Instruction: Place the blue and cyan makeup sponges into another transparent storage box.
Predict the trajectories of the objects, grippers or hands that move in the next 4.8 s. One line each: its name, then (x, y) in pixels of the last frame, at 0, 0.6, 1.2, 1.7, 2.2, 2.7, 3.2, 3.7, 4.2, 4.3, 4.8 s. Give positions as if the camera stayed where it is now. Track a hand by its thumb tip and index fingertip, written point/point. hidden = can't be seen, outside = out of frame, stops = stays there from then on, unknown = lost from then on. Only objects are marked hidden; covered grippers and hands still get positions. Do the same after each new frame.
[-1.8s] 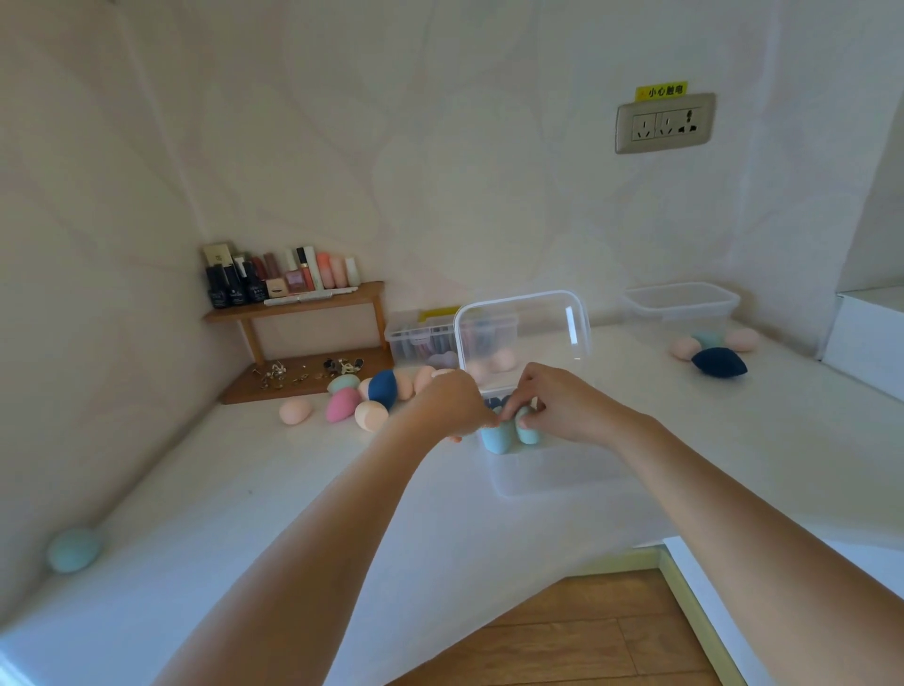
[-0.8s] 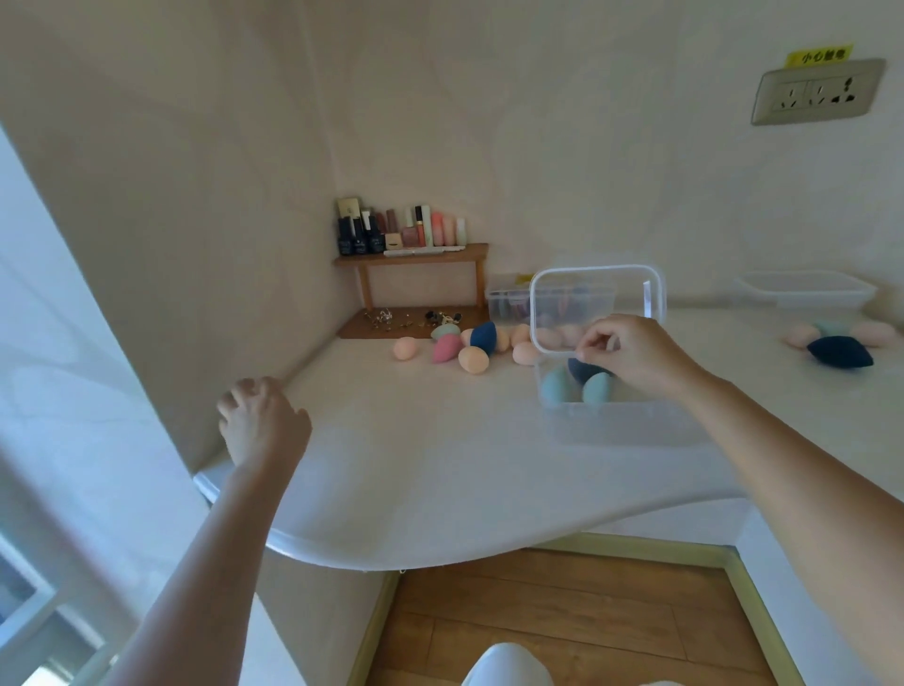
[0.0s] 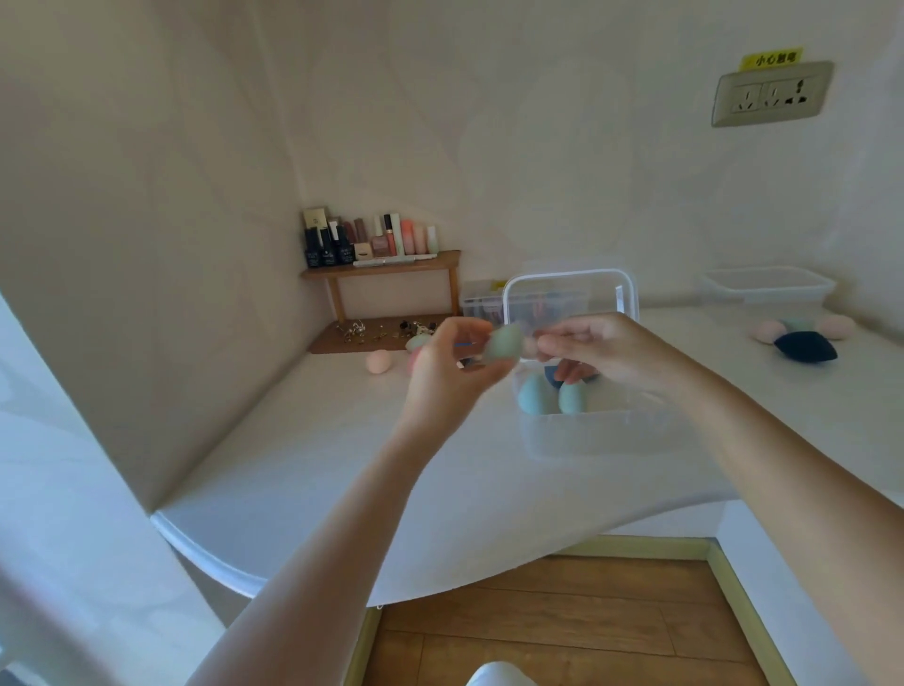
clear plastic box with hinged lid: (589, 400) (589, 400) (616, 398) (626, 395) (618, 391) stops
cyan makeup sponge: (534, 396) (534, 396) (571, 388) (581, 384) stops
cyan makeup sponge: (572, 397) (572, 397) (572, 397) (572, 397) (572, 397) (572, 397) (572, 397) (572, 397) (610, 402) (609, 402) (615, 385)
cyan makeup sponge: (504, 342) (613, 381) (624, 382) (635, 375) (656, 373) stops
pale green-cyan makeup sponge: (418, 342) (418, 342) (418, 342) (418, 342) (418, 342) (428, 341) (450, 296) (609, 302) (650, 351) (645, 362) (629, 374)
left hand: (510, 360)/(491, 333) (546, 398)/(504, 367) (580, 398)/(560, 385) (591, 388)/(571, 380) (512, 324)/(506, 337) (419, 335)/(418, 327) (461, 296)/(453, 281) (620, 321)/(604, 269) (600, 399)/(623, 383) (604, 409)/(629, 390) (619, 389)/(598, 383)
right hand: (540, 345)/(530, 345) (617, 397)/(619, 372) (642, 381)/(635, 373) (643, 389)/(653, 393) (634, 326)/(651, 332) (636, 335)/(639, 340) (644, 333)/(640, 337) (595, 313)/(594, 285) (644, 348)/(641, 341) (637, 354)/(636, 351) (628, 372)/(625, 362)

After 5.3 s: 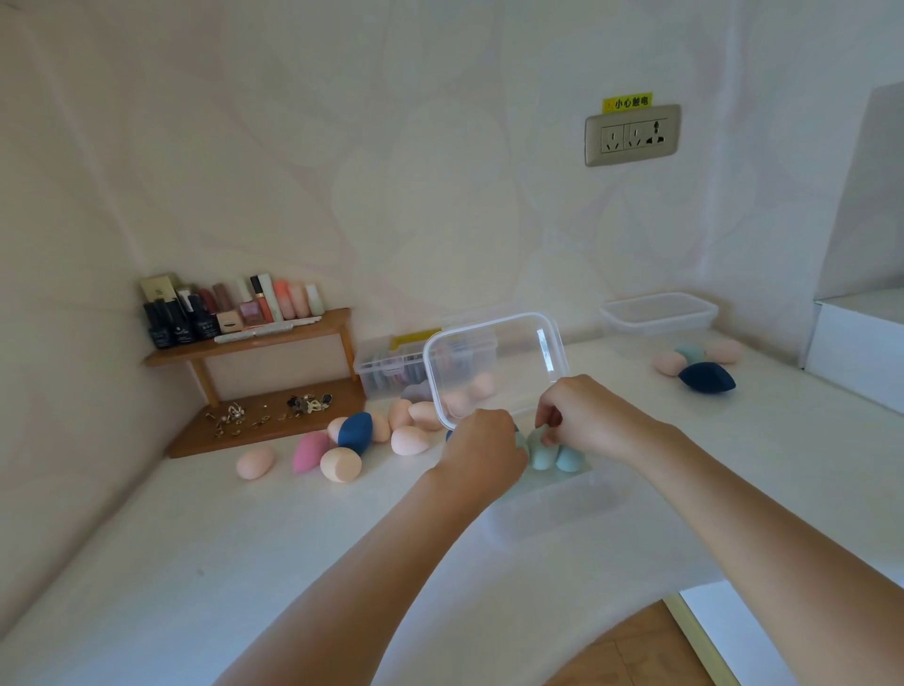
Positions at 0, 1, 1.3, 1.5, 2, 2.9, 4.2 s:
cyan makeup sponge: (569, 458) (558, 431) (566, 429) stops
cyan makeup sponge: (689, 354) (689, 354) (689, 354) (689, 354) (674, 338) (631, 294) (499, 505)
left hand: (513, 439)/(504, 450) (533, 428)/(531, 404) (537, 420)/(533, 397) (537, 415)/(533, 394) (539, 409)/(543, 403) (508, 387)/(512, 386) (535, 515)/(501, 440)
right hand: (551, 431)/(540, 427) (569, 417)/(556, 411) (565, 410)/(553, 391) (578, 382)/(574, 378) (684, 352)/(685, 333) (610, 304)/(624, 291) (523, 494)/(502, 476)

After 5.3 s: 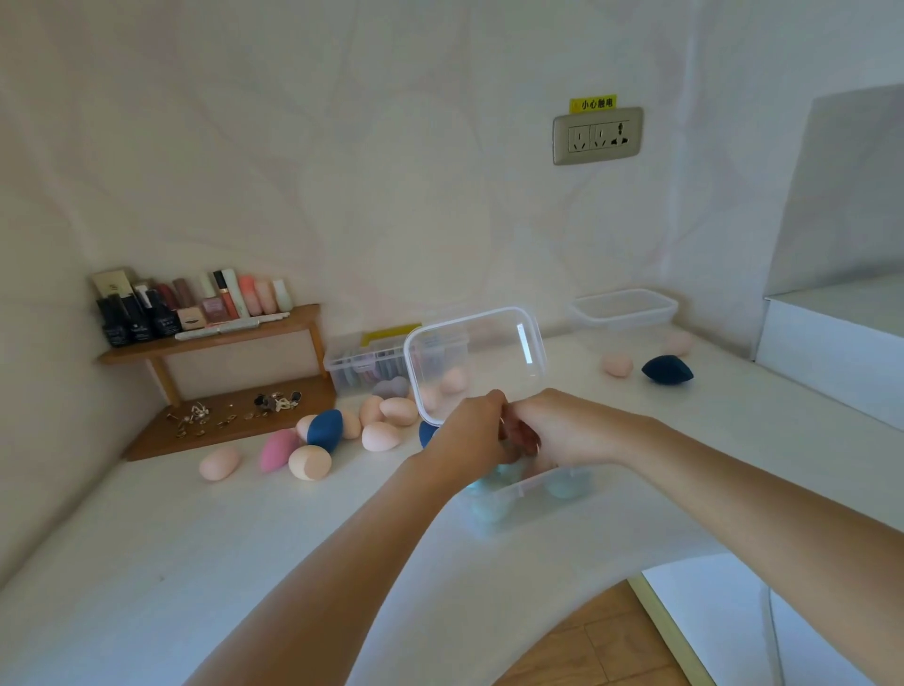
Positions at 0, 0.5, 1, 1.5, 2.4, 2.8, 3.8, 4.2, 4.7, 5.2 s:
clear plastic box with hinged lid: (511, 455) (511, 455) (499, 454) (500, 451) (487, 446) (490, 445) (483, 443) (472, 445) stops
cyan makeup sponge: hidden (494, 443) (508, 439) (510, 432) (481, 448) (481, 459) hidden hidden (458, 446) (464, 441)
cyan makeup sponge: (568, 481) (568, 481) (535, 446) (531, 438) (525, 424) hidden hidden hidden (526, 458) (521, 451)
pale green-cyan makeup sponge: (514, 464) (521, 449) hidden hidden (505, 425) (513, 428) hidden hidden hidden (480, 433)
cyan makeup sponge: (490, 505) (490, 505) (490, 505) (490, 505) (490, 505) (490, 505) (446, 461) (428, 464) (433, 485) (433, 485)
left hand: (516, 446)/(505, 429) (499, 440)/(490, 422) (515, 443)/(512, 408) (517, 426)/(509, 403) (488, 415)/(502, 416) (488, 432)/(511, 421) (461, 427)/(482, 430) (457, 432)/(455, 446) (464, 460)/(467, 451) (460, 456)/(475, 439)
right hand: (531, 472)/(521, 449) (534, 435)/(522, 430) (535, 450)/(543, 446) (543, 425)/(534, 417) (538, 444)/(533, 436) (541, 429)/(526, 436) (484, 475)/(468, 455) (452, 463)/(452, 450) (474, 465)/(470, 447) (527, 466)/(513, 444)

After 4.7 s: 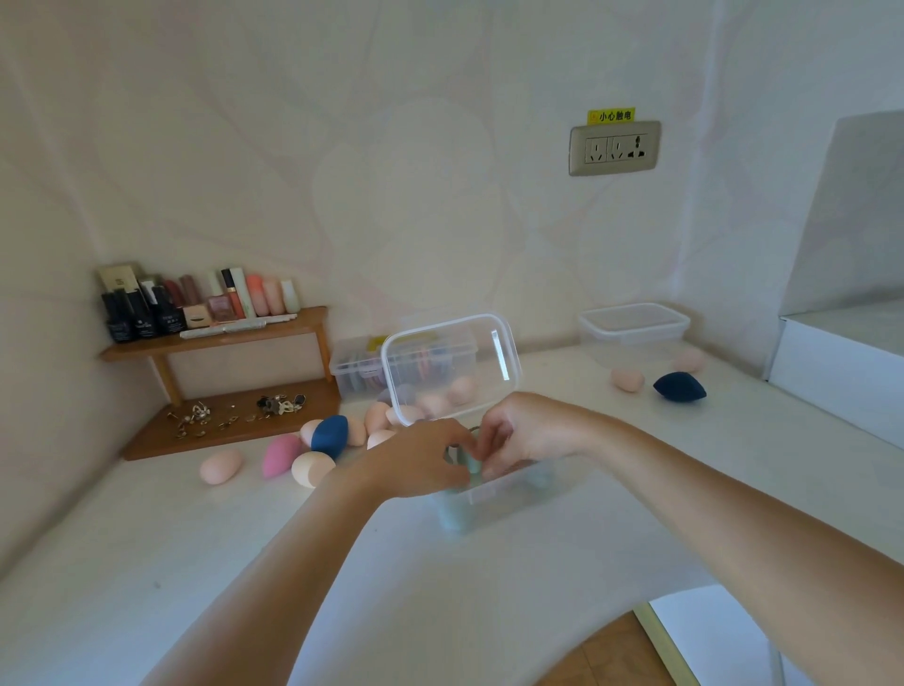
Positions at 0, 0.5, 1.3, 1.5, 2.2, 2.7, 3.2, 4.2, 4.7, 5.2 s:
clear plastic box with hinged lid: (484, 461) (484, 461) (472, 455) (473, 455) (470, 452) (479, 450) (474, 449) stops
cyan makeup sponge: (468, 458) (474, 453) (468, 444) (469, 443) (471, 445) (486, 444) hidden hidden hidden hidden
cyan makeup sponge: (538, 474) (532, 467) (520, 444) (514, 432) hidden hidden hidden (517, 421) hidden hidden
pale green-cyan makeup sponge: hidden (495, 447) (495, 447) (495, 447) (488, 429) (502, 423) (500, 423) (498, 432) (499, 430) (489, 422)
left hand: (474, 474)/(476, 464) (470, 469)/(485, 452) (476, 467)/(488, 451) (478, 465)/(488, 453) (479, 458)/(500, 439) (489, 451)/(504, 420) (490, 448)/(497, 425) (487, 450)/(487, 447) (485, 451)/(490, 450) (484, 452)/(498, 438)
right hand: (484, 479)/(480, 461) (538, 482)/(523, 458) (523, 438)/(514, 430) (503, 458)/(502, 418) (497, 438)/(503, 416) (535, 444)/(531, 436) (508, 436)/(512, 413) (511, 447)/(506, 425) (502, 459)/(492, 414) (500, 446)/(482, 411)

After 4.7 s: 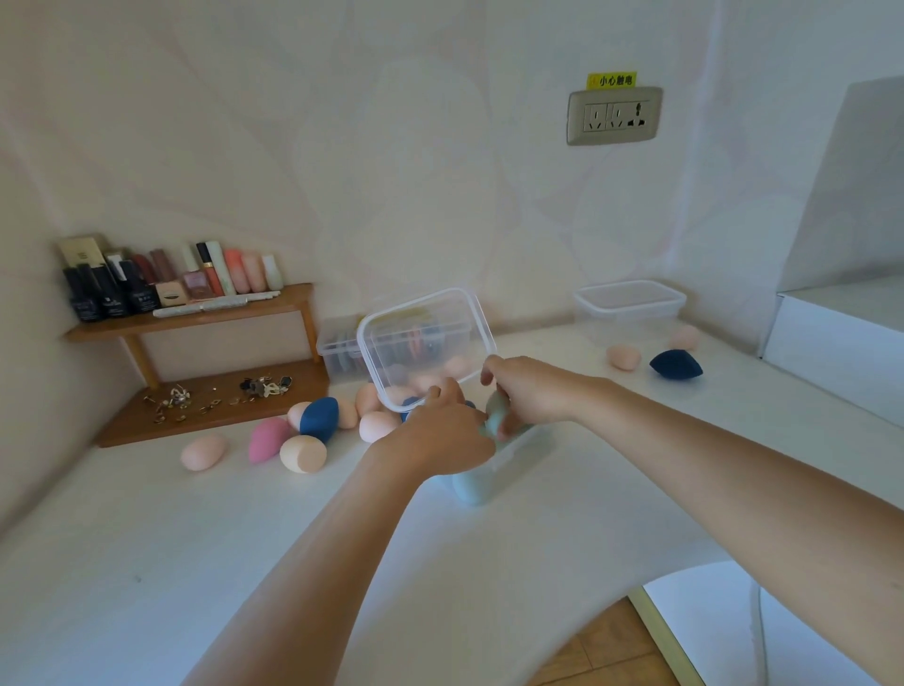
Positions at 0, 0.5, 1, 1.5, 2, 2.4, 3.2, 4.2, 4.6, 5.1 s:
cyan makeup sponge: hidden hidden hidden hidden hidden hidden (472, 426) (458, 429) (452, 430) (438, 420)
cyan makeup sponge: hidden hidden hidden (506, 397) (496, 400) (494, 392) (534, 420) stops
dark navy makeup sponge: (675, 365) (675, 365) (675, 365) (675, 365) (675, 365) (675, 365) (656, 362) (482, 445) (475, 451) (458, 449)
left hand: (484, 432)/(487, 430) (482, 433)/(495, 418) (492, 428)/(498, 399) (484, 432)/(496, 403) (483, 432)/(491, 407) (484, 433)/(498, 398) (478, 429)/(495, 403) (469, 444)/(474, 428) (454, 445)/(470, 425) (435, 433)/(461, 411)
right hand: (500, 440)/(489, 394) (497, 427)/(478, 391) (506, 427)/(500, 385) (510, 393)/(511, 386) (521, 407)/(496, 371) (502, 407)/(497, 365) (653, 360)/(661, 342) (478, 457)/(476, 434) (476, 464)/(463, 444) (470, 452)/(446, 433)

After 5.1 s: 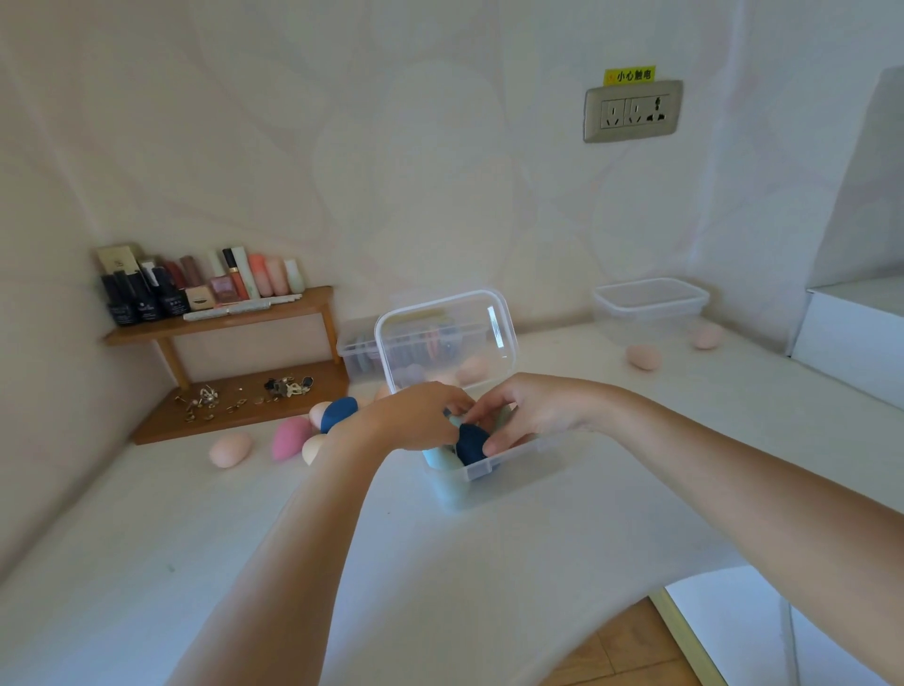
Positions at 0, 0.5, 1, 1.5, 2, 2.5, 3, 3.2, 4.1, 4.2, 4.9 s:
clear plastic box with hinged lid: (477, 437) (474, 435) (476, 441) (476, 441) (476, 441) (476, 441) (476, 441) (476, 441) (466, 448) (469, 448) (528, 440)
cyan makeup sponge: (455, 420) (452, 428) (451, 433) (439, 442) stops
dark navy makeup sponge: (475, 448) (476, 446) (475, 463) (475, 463) (475, 463) (475, 463) (475, 463) (475, 463) (456, 471) stops
blue makeup sponge: (339, 413) (339, 413) (339, 413) (339, 413) (368, 375) (490, 416) (496, 415) (515, 420) (494, 457) (498, 464) (561, 454)
peach flat-cut makeup sponge: (312, 450) (312, 450) (312, 450) (312, 450) (310, 463) (289, 476) (246, 508) stops
left hand: (451, 433)/(478, 411) (452, 443)/(475, 414) (457, 444)/(475, 409) (330, 393)/(329, 398) (372, 351)/(361, 366) (501, 389)/(489, 412) (479, 395)/(484, 421) (466, 432)/(482, 433) (475, 453)/(470, 441) (463, 431)/(459, 424) (447, 425)/(449, 423)
right hand: (486, 451)/(463, 432) (489, 452)/(476, 427) (478, 441)/(472, 433) (477, 434)/(458, 425) (489, 425)/(460, 428) (478, 353)/(480, 410) (495, 431)/(497, 412) (510, 450)/(511, 416) (488, 463)/(498, 457) (485, 468)/(516, 458) (546, 355)/(551, 383)

